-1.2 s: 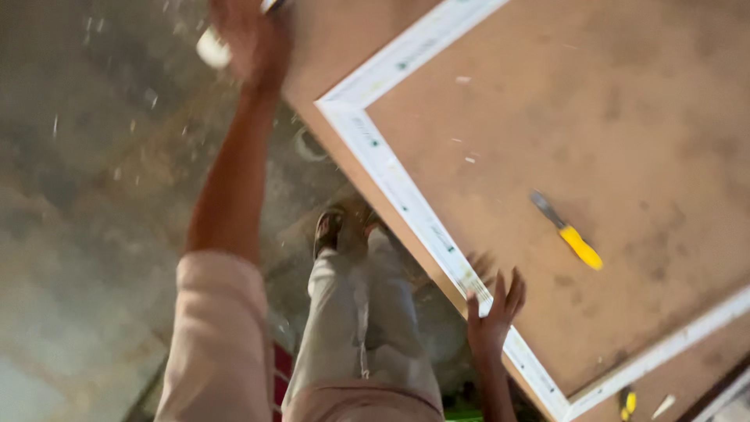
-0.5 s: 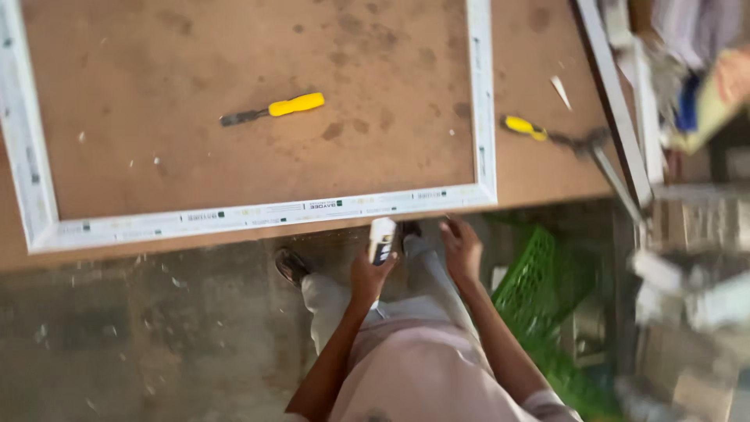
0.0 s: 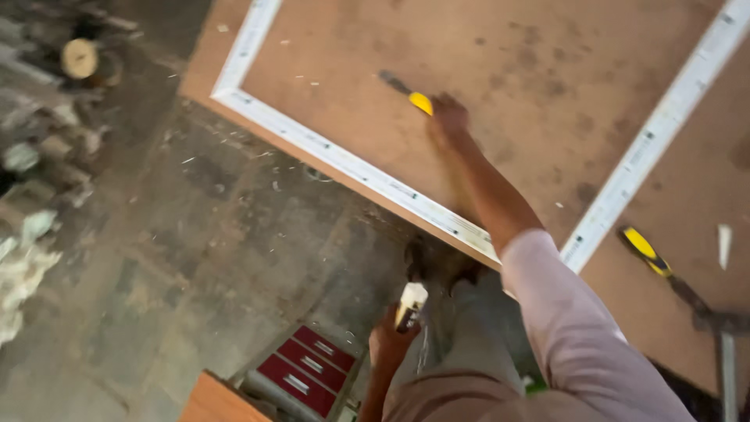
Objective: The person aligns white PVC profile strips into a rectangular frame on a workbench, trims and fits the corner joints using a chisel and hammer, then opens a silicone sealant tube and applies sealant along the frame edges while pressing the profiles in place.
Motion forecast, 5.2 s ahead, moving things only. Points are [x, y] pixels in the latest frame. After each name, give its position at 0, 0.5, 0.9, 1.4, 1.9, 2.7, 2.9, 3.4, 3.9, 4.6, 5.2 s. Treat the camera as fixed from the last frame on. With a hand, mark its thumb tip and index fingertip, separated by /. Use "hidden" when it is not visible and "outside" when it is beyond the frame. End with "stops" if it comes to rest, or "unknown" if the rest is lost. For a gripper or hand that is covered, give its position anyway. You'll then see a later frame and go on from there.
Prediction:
white and yellow sealant tube: [408, 312] [442, 298] [568, 319] [605, 309] [602, 310] [603, 311] [603, 311] [644, 332] [724, 391] [718, 388] [730, 395]
yellow-handled chisel: [417, 101] [549, 285] [605, 402] [645, 364] [720, 376] outside outside stops
metal hammer: [727, 363] [727, 363] [727, 363] [727, 363] [727, 363] [727, 363] [742, 369] outside outside outside outside
left hand: [421, 321]/[400, 304] [457, 314]/[441, 292] [590, 339]/[591, 305] [625, 329]/[629, 294] [618, 328]/[614, 294] [619, 333]/[615, 298] [616, 331]/[621, 298] [639, 350]/[659, 320] [716, 406]/[745, 382] [707, 397]/[729, 381] [718, 406]/[743, 386]
right hand: [419, 108]/[421, 84] [552, 299]/[539, 299] [603, 398]/[590, 401] [643, 364]/[643, 374] [707, 377]/[713, 377] outside [716, 364]/outside outside outside outside outside

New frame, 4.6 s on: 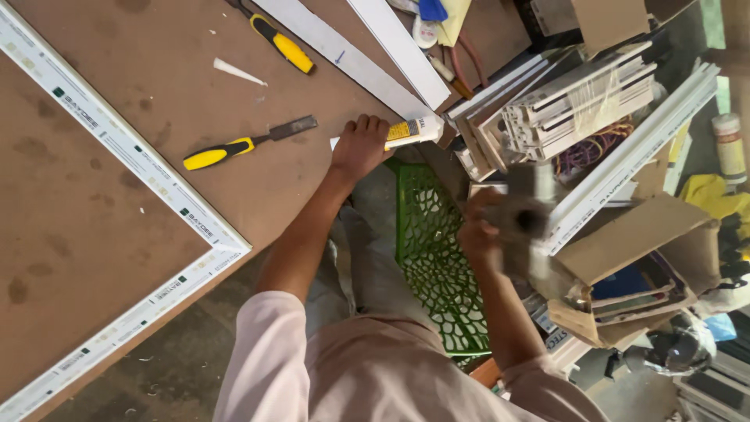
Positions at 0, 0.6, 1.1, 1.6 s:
white and yellow sealant tube: [388, 135] [393, 133] [312, 153] [309, 202]
metal hammer: [506, 220] [411, 238] [350, 165] [337, 139]
left hand: [394, 147]/[384, 123] [400, 148]/[387, 119] [330, 163]/[303, 148] [323, 207]/[296, 196]
right hand: [485, 209]/[466, 204] [408, 236]/[409, 253] [353, 174]/[362, 160] [415, 124]/[463, 106]

